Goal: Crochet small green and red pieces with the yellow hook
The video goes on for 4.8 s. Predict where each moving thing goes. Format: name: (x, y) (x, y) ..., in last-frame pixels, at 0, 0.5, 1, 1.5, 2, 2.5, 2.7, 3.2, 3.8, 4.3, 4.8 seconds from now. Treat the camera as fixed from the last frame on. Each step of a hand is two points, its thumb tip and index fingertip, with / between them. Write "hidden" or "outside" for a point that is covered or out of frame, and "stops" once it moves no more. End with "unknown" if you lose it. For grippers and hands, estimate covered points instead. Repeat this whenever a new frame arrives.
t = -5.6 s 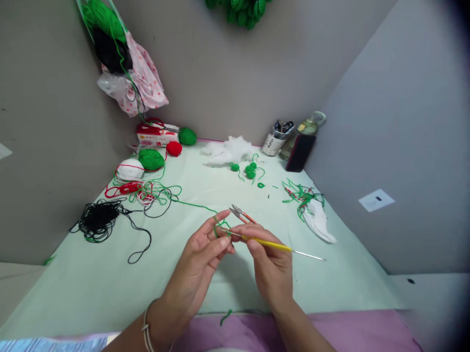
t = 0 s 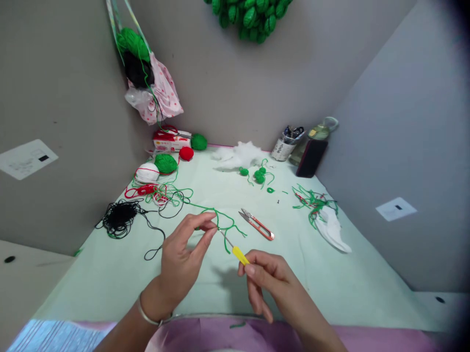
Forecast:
yellow crochet hook: (244, 260) (244, 260) (249, 263) (245, 289) (261, 235) (244, 260) (172, 290) (215, 254) (250, 225) (258, 243) (267, 235)
green yarn crochet piece: (214, 224) (207, 228) (215, 228) (233, 255) (232, 240) (223, 214) (234, 211) (236, 215) (218, 221) (240, 236) (248, 233)
left hand: (217, 231)/(215, 218) (213, 222)/(208, 209) (213, 231)/(215, 210) (236, 253)/(236, 233) (233, 242)/(232, 228) (226, 190)/(235, 189) (238, 188)/(246, 190) (244, 202)/(251, 205) (219, 211)/(224, 219) (240, 217)/(255, 209) (252, 247)/(254, 223)
right hand: (242, 263)/(239, 280) (242, 261)/(238, 277) (247, 261)/(243, 281) (253, 289)/(246, 320) (247, 239)/(245, 251) (223, 265)/(224, 283) (185, 268)/(172, 266) unknown

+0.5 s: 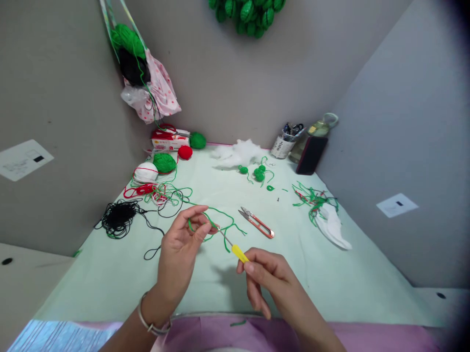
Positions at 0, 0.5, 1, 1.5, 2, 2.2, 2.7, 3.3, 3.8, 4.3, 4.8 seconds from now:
yellow crochet hook: (244, 259) (248, 262) (244, 288) (260, 234) (244, 259) (170, 290) (214, 253) (249, 223) (257, 241) (266, 234) (279, 234)
green yarn crochet piece: (206, 227) (213, 227) (232, 254) (231, 239) (221, 213) (234, 209) (235, 214) (217, 220) (240, 235) (247, 232) (230, 231)
left hand: (211, 221)/(206, 208) (212, 230)/(214, 209) (235, 252)/(235, 232) (232, 241)/(231, 227) (224, 189)/(234, 188) (237, 187)/(246, 188) (244, 200)/(251, 204) (218, 210)/(223, 218) (238, 216)/(254, 207) (252, 246)/(253, 221) (241, 236)/(232, 208)
right hand: (241, 260)/(237, 276) (247, 260)/(243, 280) (253, 288)/(246, 319) (246, 238)/(245, 250) (222, 264)/(223, 282) (183, 268)/(171, 266) unknown

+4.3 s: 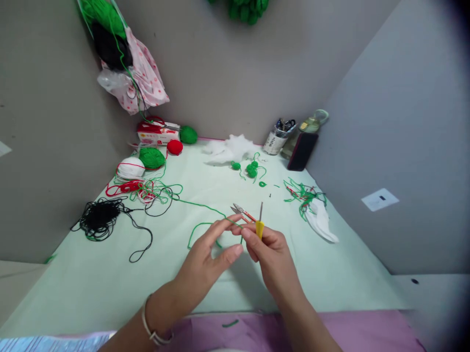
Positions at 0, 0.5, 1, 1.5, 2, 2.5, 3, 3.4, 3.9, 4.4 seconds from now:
yellow crochet hook: (259, 232) (272, 232) (255, 244) (270, 263) (270, 258) (286, 259) (265, 285) (253, 288) (273, 257) (280, 256)
green yarn crochet piece: (239, 230) (222, 230) (235, 248) (231, 247) (233, 242) (238, 252) (232, 240) stops
left hand: (244, 245)/(246, 219) (233, 235)/(224, 205) (242, 255)/(244, 233) (234, 241)/(236, 219) (236, 244)/(234, 217) (239, 248)/(239, 217) (236, 235)/(228, 208) (238, 238)/(228, 210) (236, 232)/(227, 209) (234, 234)/(232, 212)
right hand: (241, 227)/(233, 236) (272, 220)/(246, 237) (242, 246)/(236, 259) (245, 260)/(236, 253) (248, 248)/(236, 255) (256, 255)/(248, 273) (247, 260)/(234, 247) (243, 257)/(228, 243) (249, 247)/(237, 242) (257, 247)/(246, 243)

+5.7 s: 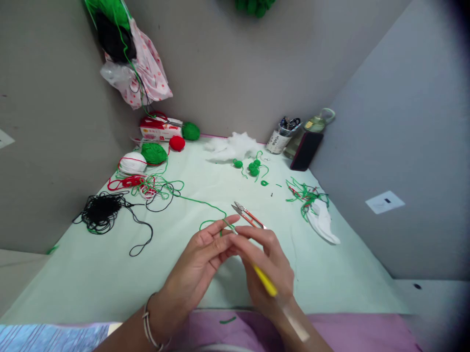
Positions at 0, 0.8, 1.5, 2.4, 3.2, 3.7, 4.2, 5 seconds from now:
yellow crochet hook: (263, 278) (277, 240) (257, 268) (287, 243) (276, 237) (288, 234) (279, 232) (279, 237)
green yarn crochet piece: (229, 232) (231, 235) (224, 226) (227, 224) (234, 231) (228, 225) (234, 229) (239, 231)
left hand: (235, 229)/(237, 215) (238, 233)/(237, 214) (234, 227)/(228, 203) (232, 227)/(233, 212) (233, 225)/(236, 214) (234, 226)/(234, 208) (216, 213)/(233, 214) (244, 230)/(242, 211)
right hand: (244, 251)/(232, 238) (252, 232)/(240, 232) (243, 243)/(230, 233) (258, 236)/(248, 229) (254, 231)/(244, 231) (264, 229)/(256, 229) (259, 229)/(248, 227) (257, 231)/(248, 231)

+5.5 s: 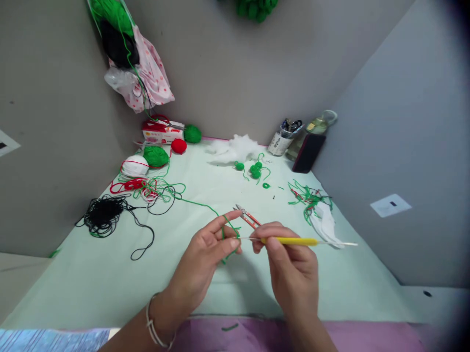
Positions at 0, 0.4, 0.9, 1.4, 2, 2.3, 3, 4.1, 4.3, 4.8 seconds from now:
yellow crochet hook: (290, 242) (284, 238) (287, 231) (272, 296) (287, 252) (293, 262) (313, 244) (295, 247) (297, 248) (294, 263)
green yarn crochet piece: (236, 237) (244, 239) (241, 243) (238, 241) (239, 239) (235, 235) (228, 229) (234, 235) stops
left hand: (242, 237)/(241, 212) (248, 244)/(247, 217) (242, 243)/(246, 223) (242, 241)/(237, 213) (246, 242)/(242, 222) (238, 236)/(240, 222) (233, 232)/(233, 214) (238, 236)/(236, 232) stops
right hand: (267, 239)/(256, 239) (261, 234)/(252, 233) (273, 230)/(260, 237) (249, 260)/(232, 254) (257, 245)/(246, 242) (262, 249)/(250, 242) (284, 236)/(274, 234) (272, 240)/(259, 240) (273, 240)/(260, 240) (264, 250)/(253, 246)

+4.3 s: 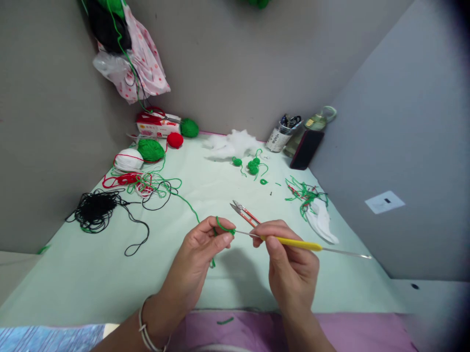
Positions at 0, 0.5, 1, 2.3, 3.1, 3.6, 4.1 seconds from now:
yellow crochet hook: (294, 243) (291, 258) (277, 254) (290, 232) (286, 246) (298, 257) (266, 284)
green yarn crochet piece: (231, 231) (231, 233) (237, 240) (240, 239) (240, 237) (235, 235) (238, 238)
left hand: (236, 232)/(233, 229) (234, 234)/(232, 230) (245, 242)/(220, 201) (240, 234)/(228, 205) (244, 236)/(239, 213) (239, 231)/(239, 215) (246, 238)/(243, 217)
right hand: (269, 235)/(256, 236) (260, 245)/(250, 242) (247, 244)/(238, 239) (272, 231)/(257, 234) (258, 237)/(245, 236) (267, 245)/(257, 242) (248, 250)/(236, 240)

